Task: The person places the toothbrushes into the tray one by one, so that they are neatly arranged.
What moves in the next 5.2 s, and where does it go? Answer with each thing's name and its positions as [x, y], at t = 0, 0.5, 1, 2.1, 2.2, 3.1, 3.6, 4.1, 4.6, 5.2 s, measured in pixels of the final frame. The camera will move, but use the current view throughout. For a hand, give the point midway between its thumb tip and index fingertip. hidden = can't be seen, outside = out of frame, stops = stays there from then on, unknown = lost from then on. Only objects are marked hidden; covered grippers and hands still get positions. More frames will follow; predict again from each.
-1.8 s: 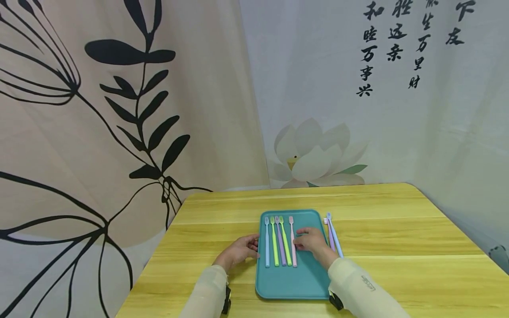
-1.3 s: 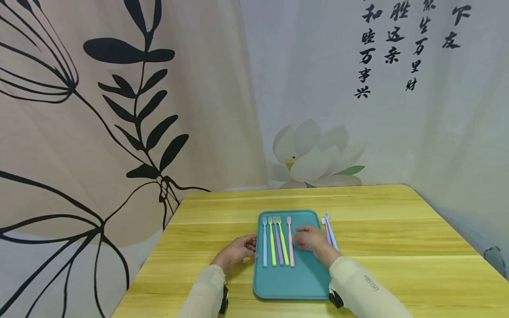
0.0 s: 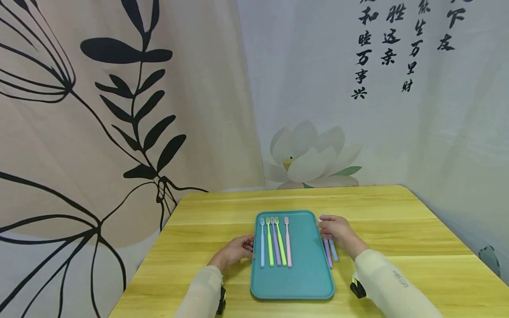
light blue toothbrush: [332, 244] [332, 244] [332, 244] [332, 244] [329, 237] [331, 234] [335, 232] [336, 229] [331, 223] [325, 223]
right hand: [313, 222] [325, 224] [327, 228] [325, 232] [325, 232] [325, 232] [327, 230] [328, 226] [323, 221] [318, 221]

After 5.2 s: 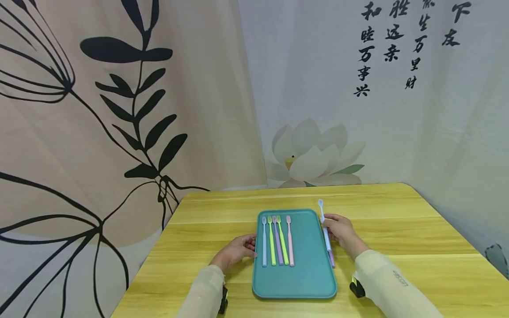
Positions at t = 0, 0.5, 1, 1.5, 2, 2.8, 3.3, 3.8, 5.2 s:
light blue toothbrush: [324, 226] [321, 226] [314, 228] [307, 230] [302, 234] [300, 237] stops
right hand: [319, 221] [316, 221] [309, 221] [302, 224] [297, 227] [294, 231] [293, 236] [293, 235] [311, 220]

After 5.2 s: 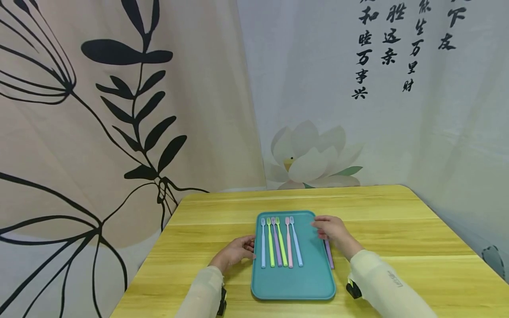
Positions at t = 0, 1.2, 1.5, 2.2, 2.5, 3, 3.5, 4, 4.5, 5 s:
purple toothbrush: [328, 246] [328, 246] [326, 243] [329, 242] [332, 241] [332, 240] [334, 238] [326, 232] [320, 232] [314, 233]
right hand: [309, 222] [323, 233] [321, 235] [322, 236] [323, 235] [324, 234] [322, 229] [317, 225] [311, 225] [304, 226]

